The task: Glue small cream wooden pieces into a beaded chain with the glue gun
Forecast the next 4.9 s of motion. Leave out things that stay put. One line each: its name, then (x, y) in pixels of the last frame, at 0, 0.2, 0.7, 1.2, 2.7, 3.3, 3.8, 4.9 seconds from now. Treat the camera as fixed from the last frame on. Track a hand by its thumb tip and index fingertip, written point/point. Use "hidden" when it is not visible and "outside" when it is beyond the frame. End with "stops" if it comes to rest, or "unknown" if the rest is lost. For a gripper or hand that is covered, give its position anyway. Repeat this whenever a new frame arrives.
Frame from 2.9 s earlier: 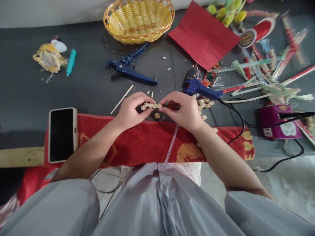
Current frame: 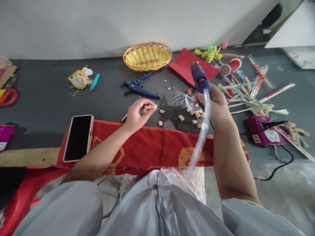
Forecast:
blue hot glue gun: (199, 84) (201, 80) (185, 93) (184, 94) (180, 98) stops

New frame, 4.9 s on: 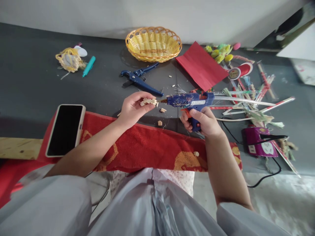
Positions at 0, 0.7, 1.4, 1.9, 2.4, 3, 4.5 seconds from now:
chain of cream wooden pieces: (149, 102) (148, 99) (151, 104) (152, 105) (153, 107) (153, 106) (155, 110)
blue hot glue gun: (191, 102) (205, 94) (194, 101) (197, 101) stops
left hand: (158, 107)/(155, 101) (156, 103)/(153, 99) (158, 106)/(155, 104) (158, 107)/(155, 104) (159, 109)/(157, 107) (160, 108)/(157, 106) (161, 113)/(160, 108)
right hand: (190, 111)/(186, 121) (194, 100)/(198, 104) (197, 109)/(199, 99) (177, 115)/(175, 117) (165, 111)/(164, 111) stops

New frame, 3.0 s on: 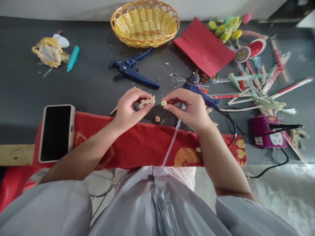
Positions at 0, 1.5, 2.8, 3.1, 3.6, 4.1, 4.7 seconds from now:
small cream wooden piece: (163, 103) (161, 105) (165, 101) (166, 101) (166, 102) (163, 103) (160, 108)

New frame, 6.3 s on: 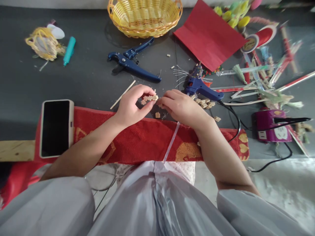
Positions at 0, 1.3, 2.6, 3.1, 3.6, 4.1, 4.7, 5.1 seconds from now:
chain of cream wooden pieces: (150, 99) (151, 100) (149, 95) (149, 94) stops
blue hot glue gun: (198, 86) (196, 83) (222, 57) (222, 59) (210, 73) (198, 82) stops
left hand: (154, 100)/(154, 97) (154, 102)/(154, 98) (155, 99)/(153, 94) (153, 97)/(152, 93) stops
right hand: (165, 104)/(157, 106) (203, 88)/(196, 81) (210, 80)/(210, 75) (205, 83)/(208, 82) (201, 89)/(197, 97) (192, 98)/(195, 111) (188, 100)/(194, 111) (188, 100)/(195, 112)

